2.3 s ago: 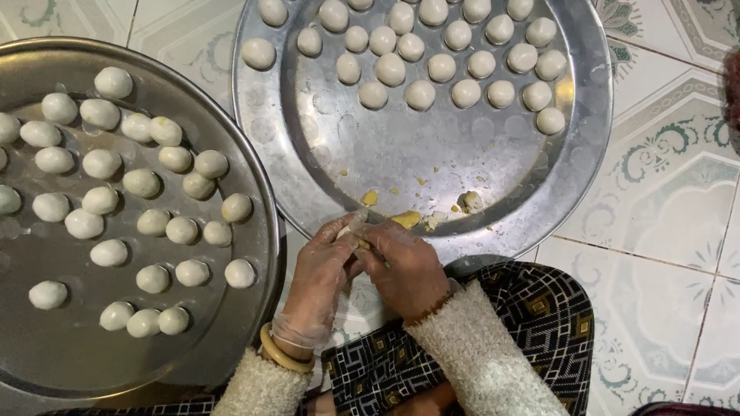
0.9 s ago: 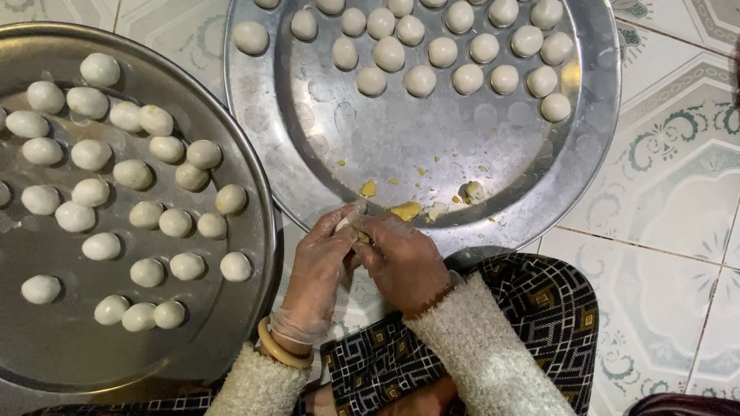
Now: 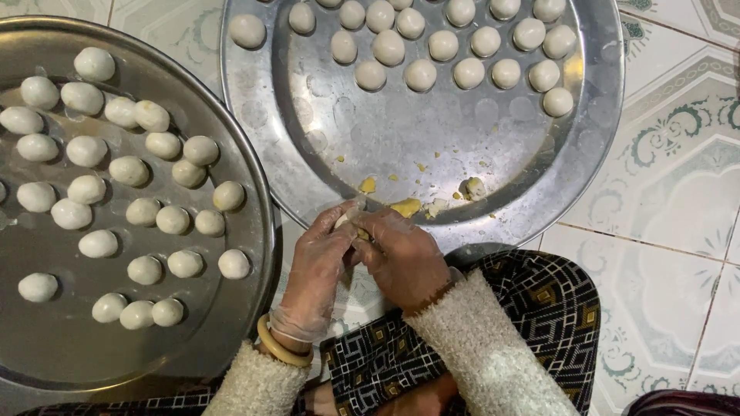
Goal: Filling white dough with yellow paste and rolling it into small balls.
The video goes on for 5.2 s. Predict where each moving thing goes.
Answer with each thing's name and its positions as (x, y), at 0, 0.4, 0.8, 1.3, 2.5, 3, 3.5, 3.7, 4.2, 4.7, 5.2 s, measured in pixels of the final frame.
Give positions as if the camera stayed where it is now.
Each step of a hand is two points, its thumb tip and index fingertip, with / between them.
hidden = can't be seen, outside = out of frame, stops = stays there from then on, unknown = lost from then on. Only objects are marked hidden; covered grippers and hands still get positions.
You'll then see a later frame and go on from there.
left hand: (348, 226)/(353, 206) (350, 225)/(354, 205) (348, 222)/(354, 204) (346, 227)/(353, 206) (352, 224)/(355, 199) (346, 222)/(350, 201) (348, 224)/(352, 200) (348, 225)/(353, 199) (348, 225)/(352, 201) (352, 208)/(353, 201) (326, 202)/(351, 194)
right hand: (358, 240)/(354, 221) (356, 238)/(354, 220) (350, 239)/(353, 218) (355, 240)/(354, 220) (352, 238)/(352, 219) (352, 241)/(352, 219) (354, 239)/(352, 217) (353, 239)/(353, 219) (354, 239)/(354, 217) (355, 237)/(354, 215) (376, 230)/(373, 208)

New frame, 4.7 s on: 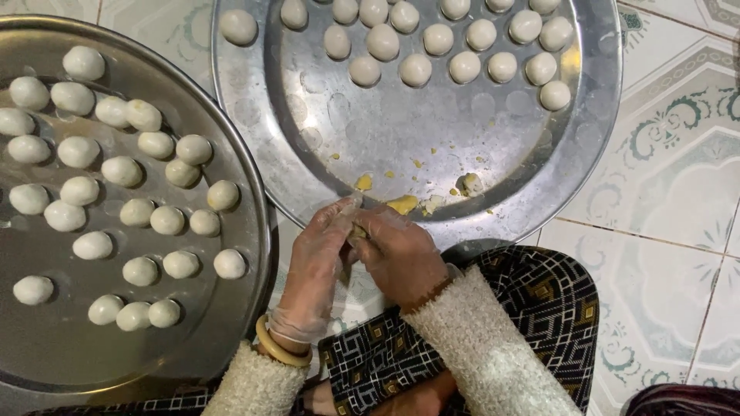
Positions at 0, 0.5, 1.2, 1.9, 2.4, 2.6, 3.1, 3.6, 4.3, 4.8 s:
left hand: (349, 208)/(350, 200) (322, 202)/(348, 193) (336, 216)/(349, 198) (345, 230)/(355, 202) (341, 223)/(354, 194) (340, 224)/(356, 196) (339, 223)/(354, 197) stops
right hand: (353, 237)/(351, 214) (373, 229)/(371, 207) (355, 236)/(361, 210) (359, 245)/(352, 224) (358, 237)/(358, 214) (359, 236)/(358, 217) (359, 234)/(356, 220) (355, 222)/(356, 219) (353, 226)/(350, 221) (351, 227)/(346, 223)

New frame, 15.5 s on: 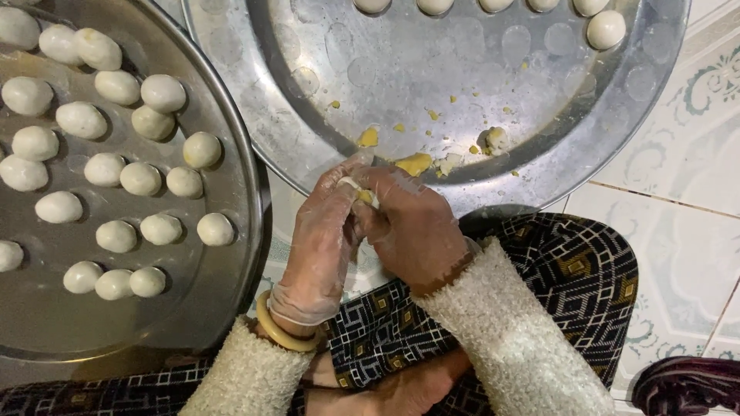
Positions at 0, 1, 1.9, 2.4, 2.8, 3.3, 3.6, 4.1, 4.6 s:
white dough piece with yellow filling: (362, 194) (362, 192) (361, 190) (356, 186) (357, 190) (346, 184) (337, 175) (349, 180) (363, 185)
left hand: (350, 187)/(369, 161) (346, 175)/(383, 189) (351, 183)/(365, 167) (333, 172)/(357, 141) (339, 176)/(358, 145) (343, 172)/(353, 147) (307, 162)/(327, 140) (340, 177)/(344, 145) (350, 193)/(363, 149)
right hand: (357, 205)/(354, 179) (355, 202)/(354, 174) (353, 202)/(351, 169) (352, 205)/(352, 168) (351, 196)/(345, 181) (365, 188)/(367, 166) (395, 168)/(389, 166) (369, 184)/(367, 163) (368, 199)/(364, 174)

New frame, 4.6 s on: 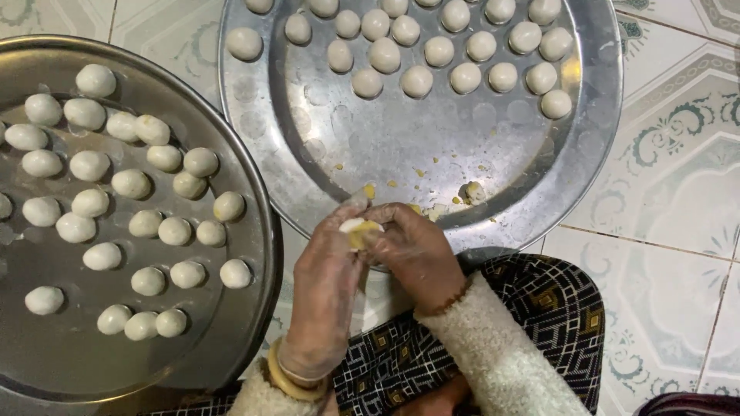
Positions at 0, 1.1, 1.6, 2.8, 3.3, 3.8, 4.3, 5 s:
white dough piece with yellow filling: (361, 232) (358, 247) stops
left hand: (350, 240)/(360, 203) (342, 226)/(369, 205) (340, 222)/(371, 200) stops
right hand: (366, 244)/(362, 223) (361, 254)/(354, 238) (351, 247)/(348, 228) (353, 245)/(347, 226) (350, 246)/(345, 223) (355, 246)/(351, 223) (352, 250)/(348, 227) (350, 249)/(349, 229)

